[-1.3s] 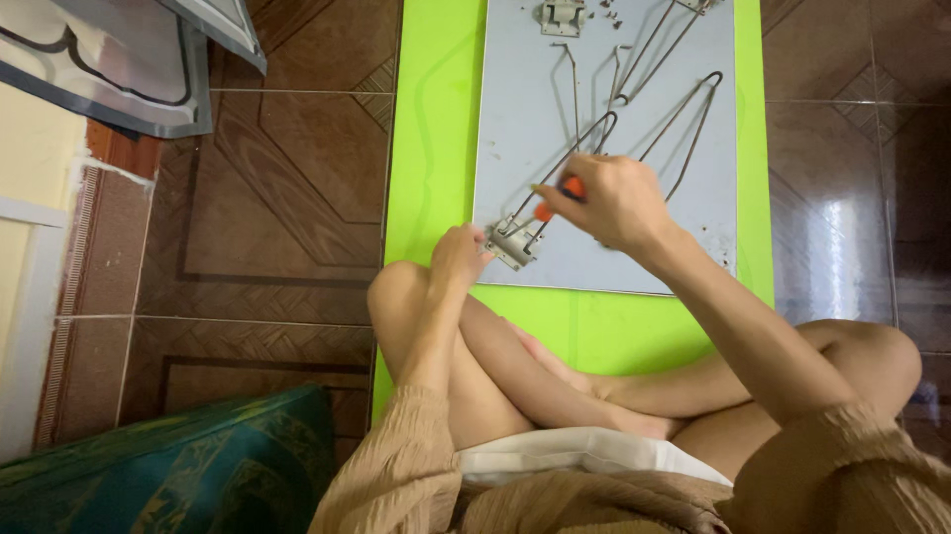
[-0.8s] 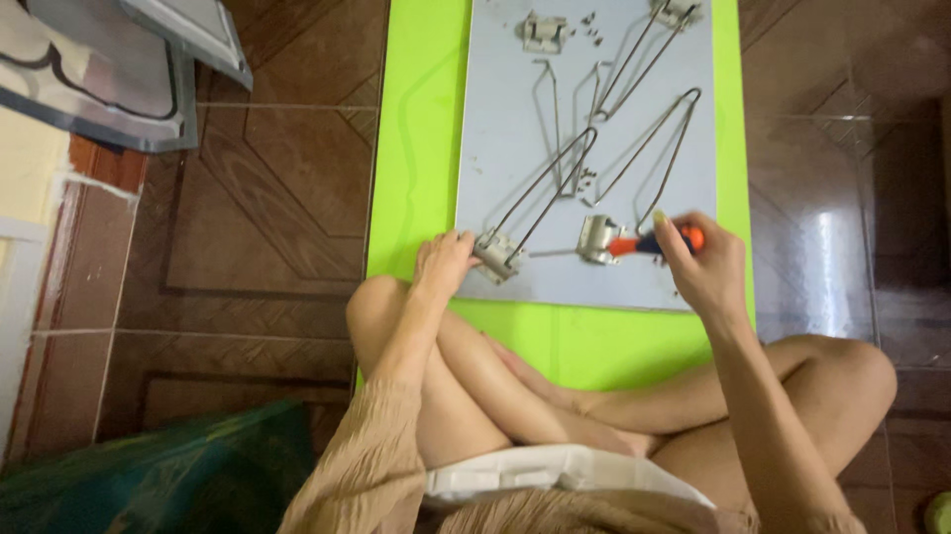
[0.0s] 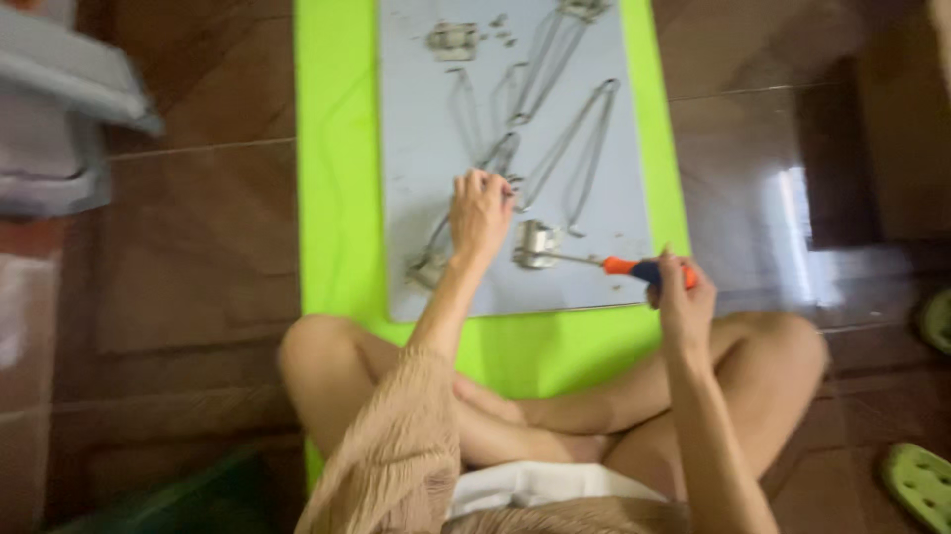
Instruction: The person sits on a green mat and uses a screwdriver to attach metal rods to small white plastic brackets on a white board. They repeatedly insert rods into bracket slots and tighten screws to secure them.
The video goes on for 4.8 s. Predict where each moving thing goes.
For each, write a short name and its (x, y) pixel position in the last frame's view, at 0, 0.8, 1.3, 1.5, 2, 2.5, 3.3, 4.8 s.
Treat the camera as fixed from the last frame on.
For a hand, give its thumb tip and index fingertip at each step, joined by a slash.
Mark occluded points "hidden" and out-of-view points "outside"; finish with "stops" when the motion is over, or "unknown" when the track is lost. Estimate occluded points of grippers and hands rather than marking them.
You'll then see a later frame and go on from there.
orange and dark blue screwdriver: (614, 266) (520, 178) (445, 317) (419, 328) (412, 269) (437, 267) (442, 266) (432, 237)
left hand: (510, 201)/(503, 192) (371, 214)/(369, 195) (333, 354)/(321, 313) (389, 346)/(376, 285) (435, 276)/(439, 251) (442, 290)/(447, 281) (438, 288)/(443, 279) (456, 261)/(426, 247)
right hand: (668, 252)/(649, 271) (549, 152)/(559, 162) (418, 322)/(461, 292) (387, 325)/(434, 295) (391, 253)/(421, 225) (408, 257)/(426, 240) (421, 259)/(436, 241) (407, 237)/(441, 226)

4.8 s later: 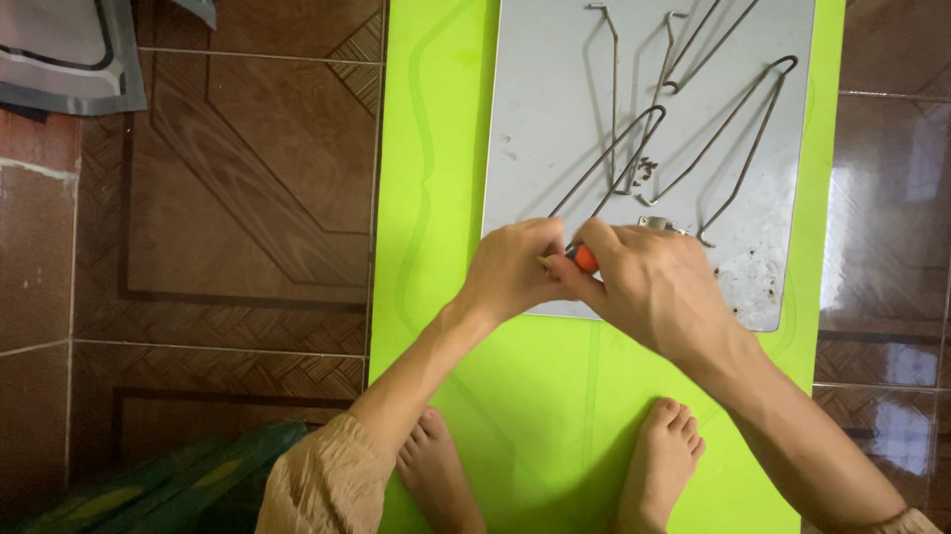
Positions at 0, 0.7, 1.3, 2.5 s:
orange and dark blue screwdriver: (571, 260) (573, 249) (564, 237) (574, 274)
left hand: (586, 287)/(549, 261) (575, 276)/(559, 245) (580, 271)/(563, 242) (571, 289)/(574, 260)
right hand: (552, 264)/(601, 258) (556, 247)/(602, 236) (542, 248)/(578, 230) (559, 292)/(569, 243)

